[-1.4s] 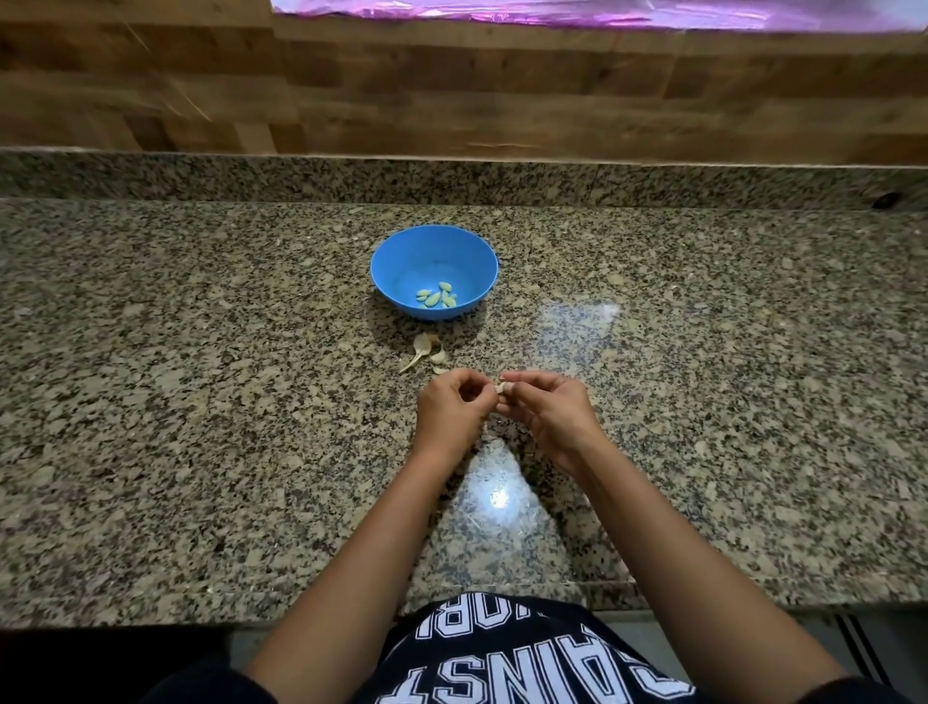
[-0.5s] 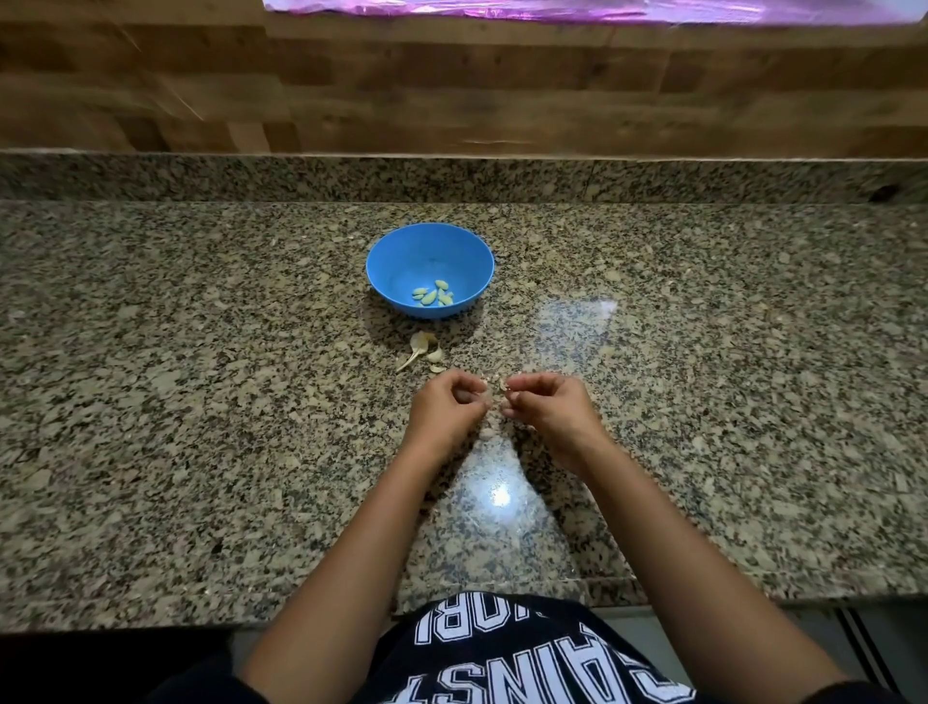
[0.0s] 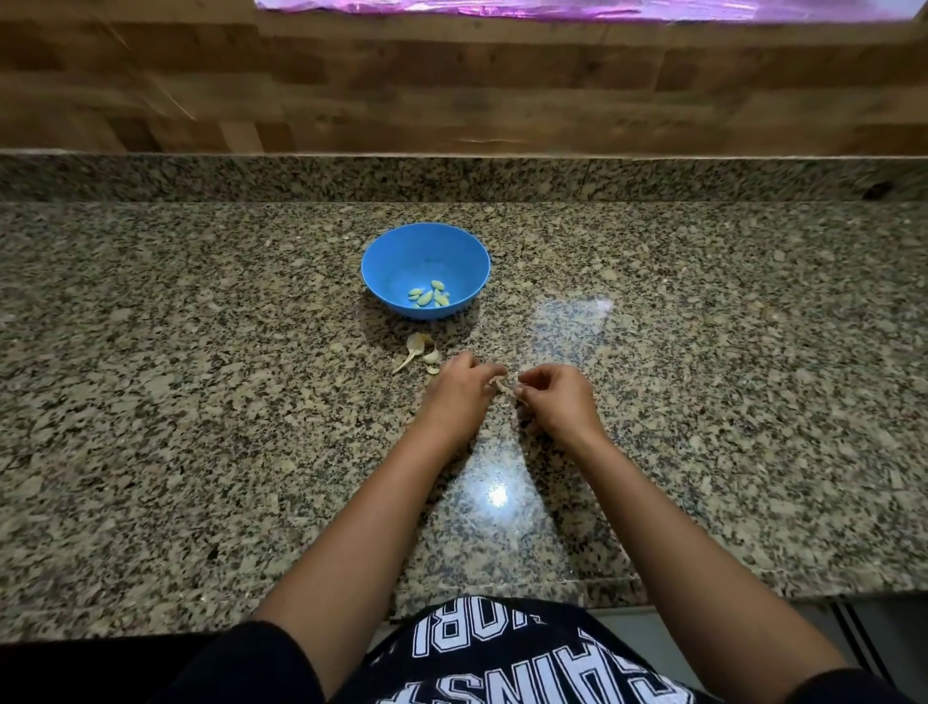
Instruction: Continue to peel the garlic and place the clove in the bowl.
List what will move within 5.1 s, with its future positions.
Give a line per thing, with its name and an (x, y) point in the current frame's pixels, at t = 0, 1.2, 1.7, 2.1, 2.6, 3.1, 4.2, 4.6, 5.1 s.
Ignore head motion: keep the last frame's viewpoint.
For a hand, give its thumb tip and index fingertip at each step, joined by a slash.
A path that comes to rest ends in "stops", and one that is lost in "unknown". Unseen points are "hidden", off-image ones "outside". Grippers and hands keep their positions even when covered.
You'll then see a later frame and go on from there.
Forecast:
small garlic clove: (518, 383) (497, 385) (498, 379) (497, 382) (494, 380) (503, 375) (515, 370) (521, 354) (522, 352)
left hand: (495, 383)/(502, 364) (489, 385)/(473, 379) (497, 382)/(480, 372) (491, 381)/(472, 370) (496, 386)/(496, 374) (491, 373)/(497, 373) (511, 362)/(511, 359) (495, 378)/(491, 377) (470, 382)/(474, 368)
right hand: (520, 387)/(518, 379) (506, 387)/(497, 382) (501, 384)/(500, 377) (494, 384)/(506, 367) (493, 379)/(516, 348) (505, 374)/(530, 346) (520, 368)/(543, 344) (529, 344)/(539, 319) (503, 403)/(517, 372)

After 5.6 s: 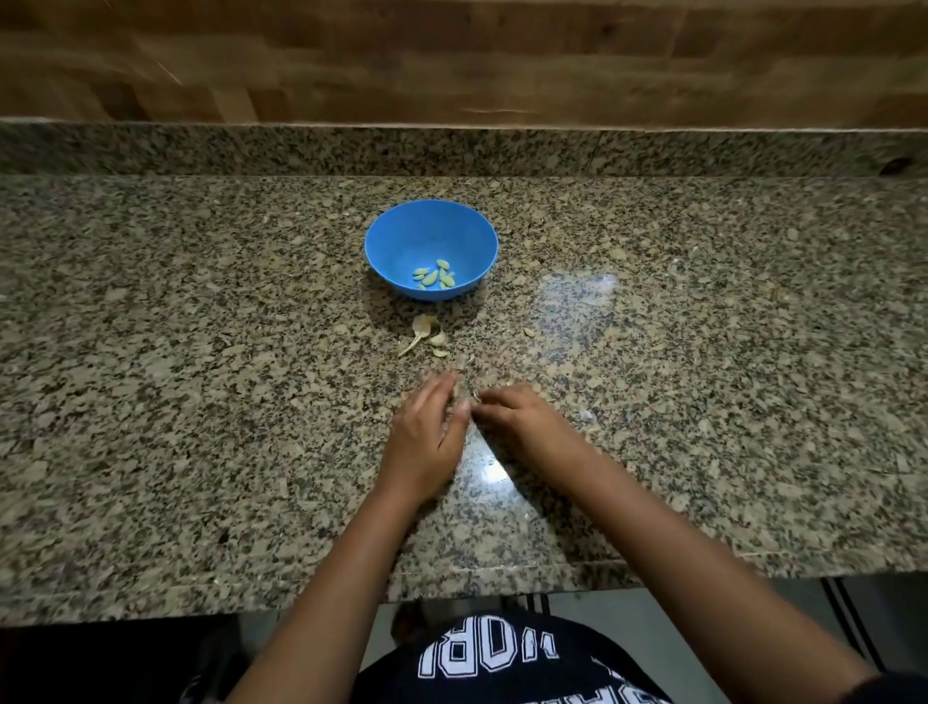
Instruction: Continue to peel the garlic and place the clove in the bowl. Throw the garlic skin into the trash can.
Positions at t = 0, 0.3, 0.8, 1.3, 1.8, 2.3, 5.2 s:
bits of papery garlic skin: (476, 402) (533, 405) (634, 409) (618, 409) (284, 477) outside hidden
left hand: (470, 397)/(454, 365) (525, 445)/(467, 364) (628, 431)/(604, 366) (566, 434)/(568, 428) (267, 481)/(253, 479) outside (415, 321)/(413, 311)
right hand: (481, 421)/(467, 393) (518, 419)/(512, 407) (642, 410)/(630, 394) (628, 417)/(614, 402) (308, 474)/(298, 467) outside (444, 296)/(433, 291)

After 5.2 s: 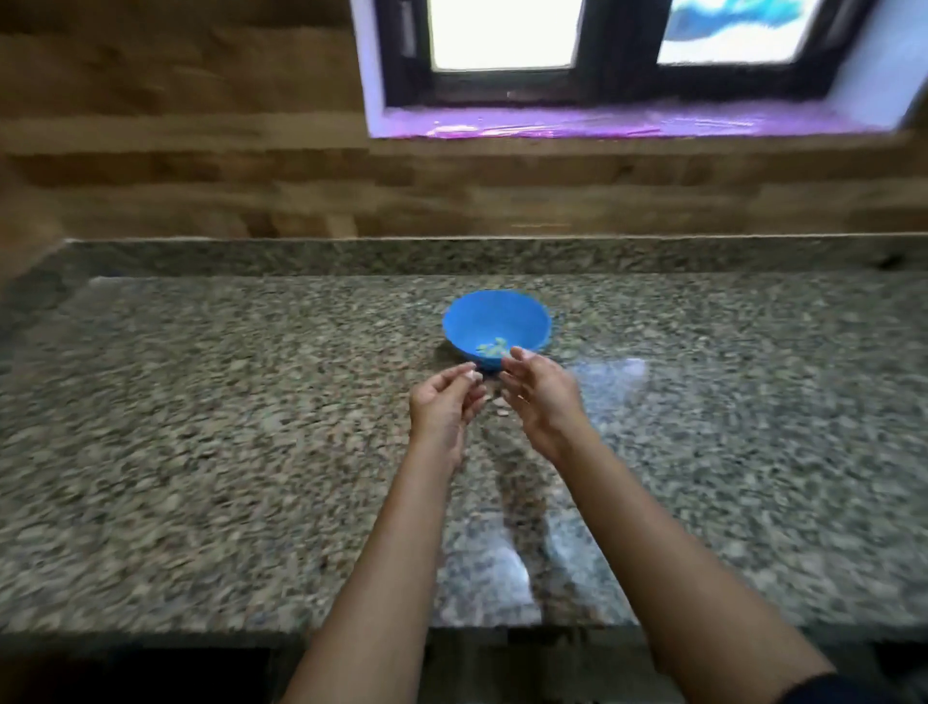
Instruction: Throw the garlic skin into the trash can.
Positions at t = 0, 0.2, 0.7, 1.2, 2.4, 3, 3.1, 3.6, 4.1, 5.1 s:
small garlic clove: (502, 412) (502, 412) (502, 412) (502, 412) (505, 403) (534, 395) (544, 396) (549, 413) (555, 431) (547, 412)
left hand: (483, 383)/(480, 375) (541, 389)/(545, 382) (582, 383)/(577, 391) (498, 324)/(493, 317) (507, 400)/(497, 400) (534, 398)/(540, 401) (531, 398)/(533, 402) (539, 435)/(535, 410) (551, 428)/(553, 422) (537, 415)/(532, 414)
right hand: (516, 356)/(507, 352) (583, 373)/(578, 366) (616, 376)/(610, 368) (584, 359)/(574, 352) (542, 402)/(537, 395) (539, 399)/(533, 393) (548, 397)/(544, 395) (567, 434)/(560, 432) (555, 435)/(546, 430) (548, 424)/(538, 412)

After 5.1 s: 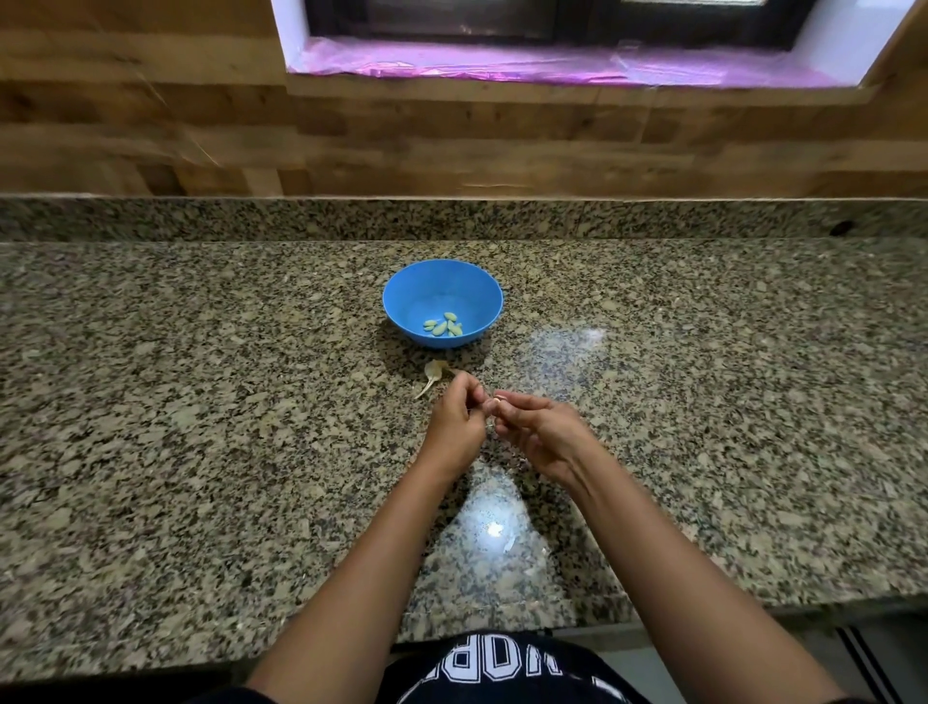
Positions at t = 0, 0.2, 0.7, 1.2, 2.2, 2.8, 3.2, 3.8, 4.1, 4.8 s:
left hand: (487, 401)/(481, 402) (485, 405)/(488, 398) (497, 402)/(492, 399) (504, 422)/(502, 426) (486, 408)/(491, 409) (489, 407)/(488, 412) (485, 407)/(492, 406) (486, 410)/(489, 396) (495, 410)/(497, 406) (494, 405)/(494, 406)
right hand: (499, 412)/(488, 399) (502, 412)/(493, 400) (504, 409)/(500, 402) (510, 413)/(501, 402) (496, 414)/(496, 407) (508, 415)/(506, 411) (499, 413)/(497, 406) (507, 410)/(497, 403) (505, 413)/(508, 400) (505, 410)/(520, 393)

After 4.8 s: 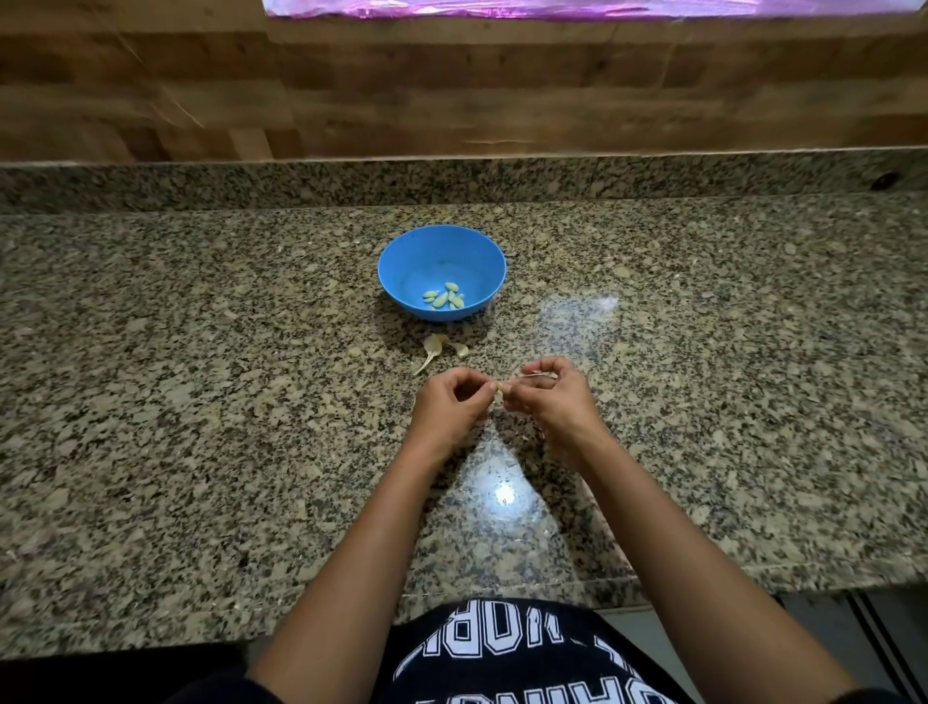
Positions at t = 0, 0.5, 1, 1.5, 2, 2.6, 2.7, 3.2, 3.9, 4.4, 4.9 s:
small garlic clove: (503, 386) (505, 385) (507, 388) (501, 387) (505, 386) (504, 386) (503, 385) (505, 383) (510, 380) (520, 371) (517, 351)
left hand: (495, 382)/(495, 383) (497, 381)/(492, 388) (499, 383)/(498, 380) (498, 384)/(494, 387) (477, 383)/(478, 403) (498, 386)/(500, 389) (497, 384)/(498, 388) (500, 382)/(502, 379) (500, 377)/(503, 379) (485, 375)/(488, 374) (478, 379)/(487, 369)
right hand: (507, 387)/(523, 369) (506, 381)/(513, 372) (511, 385)/(522, 371) (504, 389)/(520, 368) (509, 389)/(525, 367) (508, 387)/(525, 365) (507, 386)/(526, 364) (504, 384)/(532, 356) (512, 380)/(532, 362) (526, 363)/(543, 341) (541, 359)/(533, 347)

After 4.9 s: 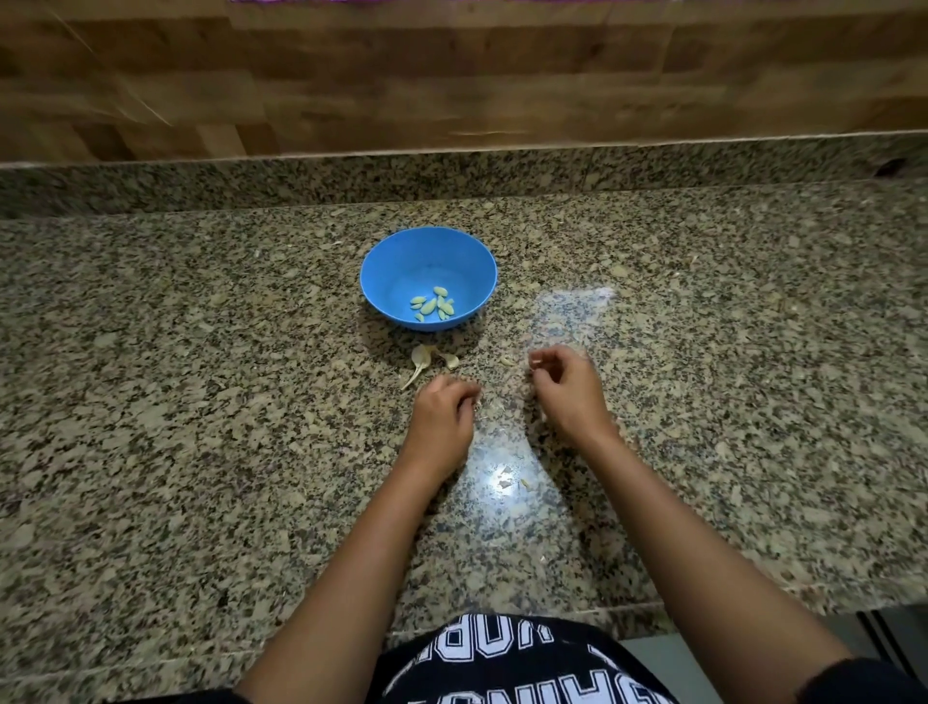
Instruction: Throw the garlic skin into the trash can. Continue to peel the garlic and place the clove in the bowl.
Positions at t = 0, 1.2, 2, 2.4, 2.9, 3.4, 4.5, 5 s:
bits of papery garlic skin: hidden (548, 450) (539, 460) (448, 437) (392, 478) outside outside hidden
left hand: (469, 393)/(479, 382) (539, 483)/(518, 425) (527, 458)/(532, 443) (449, 445)/(446, 427) (397, 479)/(391, 465) outside outside unknown
right hand: (535, 370)/(527, 358) (561, 457)/(547, 434) (561, 459)/(555, 431) (470, 498)/(472, 422) (451, 507)/(437, 504) outside outside outside

